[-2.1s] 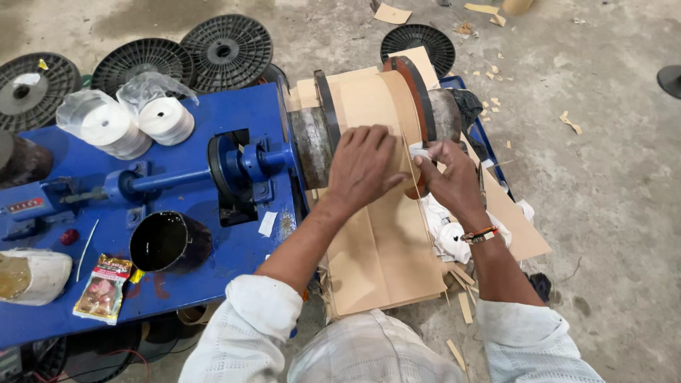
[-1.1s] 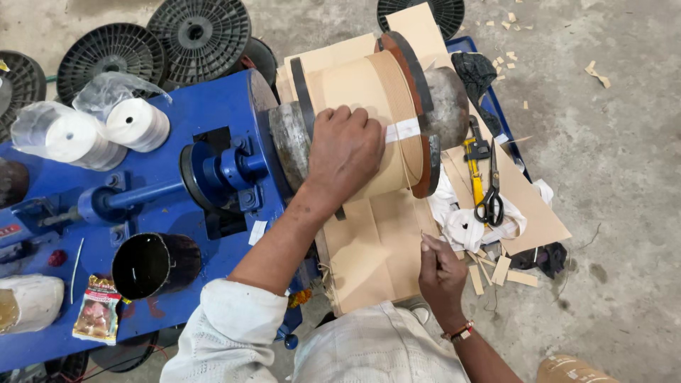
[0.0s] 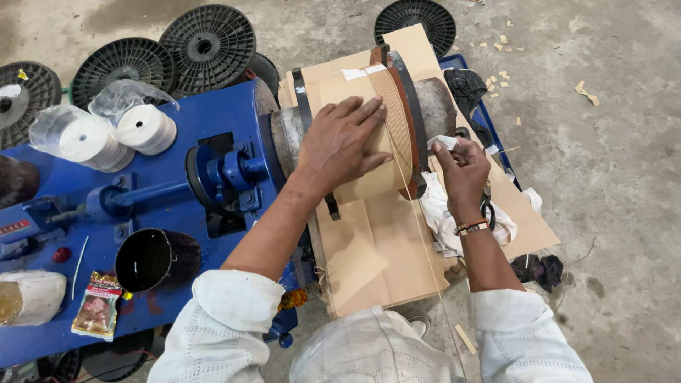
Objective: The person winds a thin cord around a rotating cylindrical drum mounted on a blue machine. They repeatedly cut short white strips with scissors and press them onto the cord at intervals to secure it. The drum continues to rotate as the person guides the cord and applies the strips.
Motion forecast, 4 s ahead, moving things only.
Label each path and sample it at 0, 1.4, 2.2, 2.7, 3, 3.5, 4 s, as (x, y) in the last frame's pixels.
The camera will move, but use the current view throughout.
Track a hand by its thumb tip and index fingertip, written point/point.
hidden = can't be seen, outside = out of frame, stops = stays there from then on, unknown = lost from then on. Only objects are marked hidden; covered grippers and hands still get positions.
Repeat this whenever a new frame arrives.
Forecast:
thin tan cord: (424, 239) (424, 239) (401, 211) (412, 242) stops
short white strip: (444, 143) (396, 167) (381, 110) (357, 77) stops
short white strip: hidden hidden hidden (438, 149) (437, 140) (416, 167) (396, 161)
left hand: (387, 161)/(380, 106) (385, 171)/(376, 174) (359, 102)/(356, 94) (380, 174)/(380, 132) (385, 162)/(377, 110) (390, 165)/(378, 107) (389, 172)/(373, 168)
right hand: (437, 139)/(445, 136) (421, 194)/(428, 187) (407, 226)/(404, 219) (447, 163)/(454, 162) (434, 136)/(439, 142) (417, 172)/(419, 167) (408, 175)/(412, 165)

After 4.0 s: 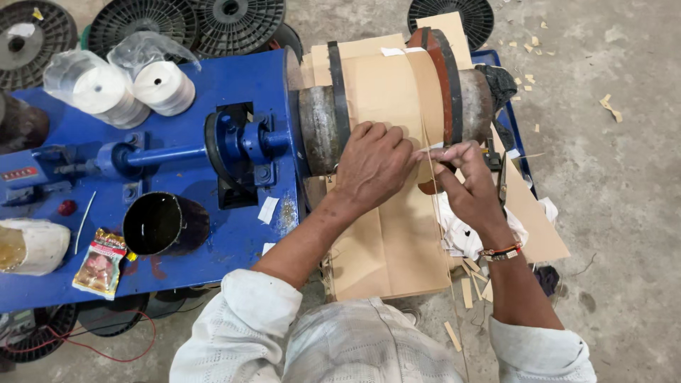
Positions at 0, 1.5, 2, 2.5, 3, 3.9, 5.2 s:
thin tan cord: (441, 229) (441, 229) (441, 229) (441, 229) (427, 200) (420, 202) (413, 242)
short white strip: (430, 149) (401, 49) (401, 49) (401, 49) (401, 49) hidden hidden
short white strip: hidden (470, 140) (470, 152) (423, 152) (425, 146) (414, 61) hidden
left hand: (420, 160)/(403, 154) (413, 153)/(413, 112) (414, 139)/(408, 81) (421, 182)/(399, 154) (406, 150)/(394, 155) (391, 57)/(403, 45) (395, 95)/(400, 85)
right hand: (437, 166)/(443, 155) (469, 145)/(480, 142) (474, 154)/(475, 156) (437, 162)/(442, 153) (427, 233)/(430, 219) (424, 222)/(423, 213) (419, 294)/(420, 277)

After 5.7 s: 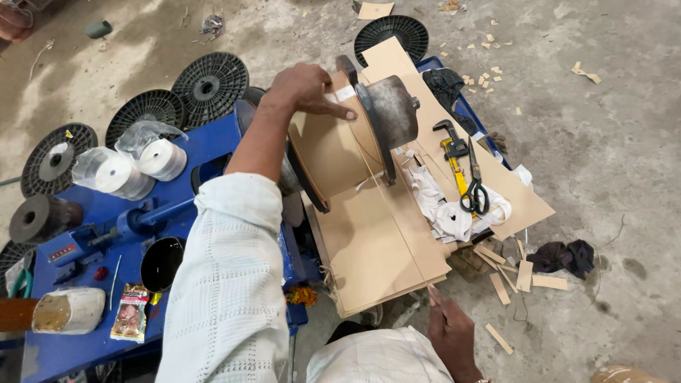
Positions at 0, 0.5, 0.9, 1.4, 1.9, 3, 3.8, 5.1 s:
paper-covered winding drum: (338, 138) (337, 134) (350, 128) (351, 122) stops
thin tan cord: (402, 234) (408, 234) (411, 213) (415, 205) (415, 204) (404, 208) (403, 203) (399, 199)
left hand: (357, 124)/(329, 96) (354, 130)/(329, 92) (356, 126)/(365, 82) (355, 128)/(358, 79) (358, 128)/(357, 81) (358, 131)/(342, 83) (355, 135)/(341, 93) (352, 141)/(343, 100)
right hand: (436, 303)/(433, 285) (436, 298)/(435, 282) (431, 262)/(431, 255) (428, 249)/(428, 243) (430, 248)/(428, 253) (413, 249)/(404, 249) (409, 235)/(410, 243) (403, 227)/(409, 248)

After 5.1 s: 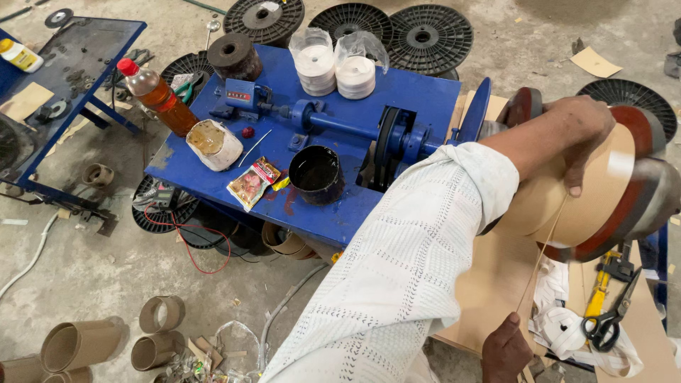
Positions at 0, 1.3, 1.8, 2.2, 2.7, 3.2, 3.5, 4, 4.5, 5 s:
paper-covered winding drum: (580, 183) (577, 184) (577, 182) (572, 185) (562, 184) stops
thin tan cord: (533, 277) (524, 270) (522, 269) (520, 269) (514, 281) (522, 295) (521, 288) (526, 287) (528, 270) (529, 261)
left hand: (566, 202)/(582, 155) (556, 201)/(571, 156) (558, 200)/(575, 151) (558, 197)/(579, 140) (553, 188)/(563, 146) (543, 194)/(558, 178) (547, 187)/(561, 175) (549, 189)/(562, 175) (560, 175)/(567, 165) (570, 164)/(575, 154)
right hand: (517, 304)/(499, 322) (509, 295)/(490, 316) (508, 294)/(489, 313) (503, 292)/(488, 309) (498, 314)/(483, 336) (501, 354)/(492, 375) (501, 338)/(495, 363) (506, 339)/(500, 365) (512, 303)/(505, 329) (514, 288)/(507, 314)

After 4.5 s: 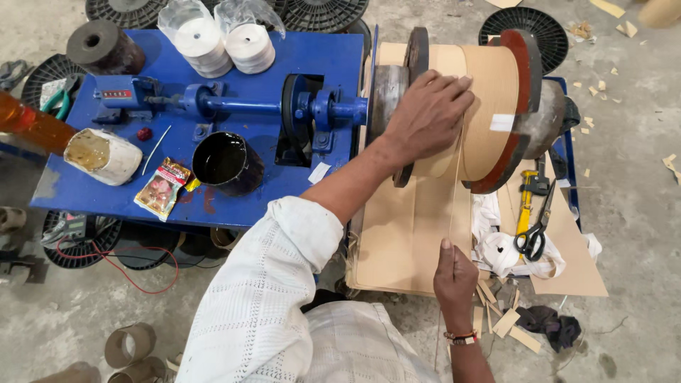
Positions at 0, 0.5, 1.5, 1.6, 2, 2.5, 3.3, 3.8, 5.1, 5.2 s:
thin tan cord: (452, 207) (453, 198) (458, 222) stops
short white strip: hidden hidden hidden hidden (315, 251) (365, 253) (398, 252) (437, 249) (426, 269) (424, 268)
left hand: (461, 108)/(465, 97) (468, 95)/(472, 85) (481, 76)/(497, 42) unknown
right hand: (446, 241)/(445, 266) (447, 227)/(445, 253) (342, 266)/(341, 254) (330, 261)/(321, 248) (334, 254)/(320, 243) (363, 254)/(362, 246) (415, 245)/(410, 245) (447, 245)/(441, 249) (435, 277)/(429, 271) (433, 280)/(427, 275)

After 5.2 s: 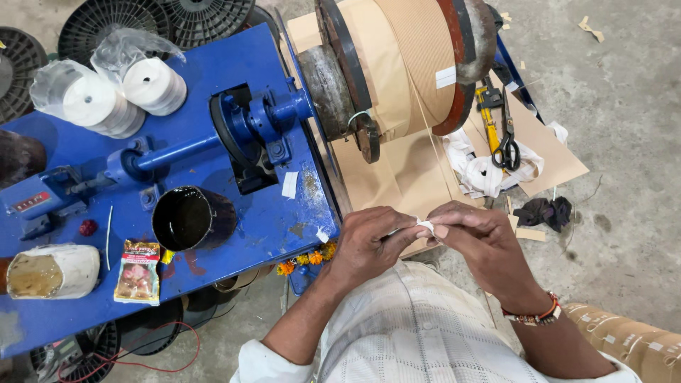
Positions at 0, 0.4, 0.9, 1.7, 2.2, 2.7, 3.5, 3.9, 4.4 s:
thin tan cord: (441, 170) (441, 170) (441, 170) (417, 113) (410, 122) (399, 135) (413, 213) stops
short white strip: (426, 226) (437, 218) (457, 205) (406, 77) (396, 67) (391, 68) (367, 46) stops
left hand: (423, 233)/(418, 224) (422, 230)/(416, 222) (440, 203)/(441, 198) (388, 77)/(375, 79) (380, 65)/(367, 72) (379, 61)/(366, 63) (373, 54)/(337, 53) (360, 38)/(333, 49) (360, 35)/(335, 46)
right hand: (438, 232)/(430, 230) (456, 220)/(455, 216) (472, 201)/(471, 200) (414, 126)/(418, 119) (416, 154)/(408, 146) (407, 158)/(399, 149) (480, 197)/(482, 198) (505, 178)/(510, 177) (476, 192)/(492, 186)

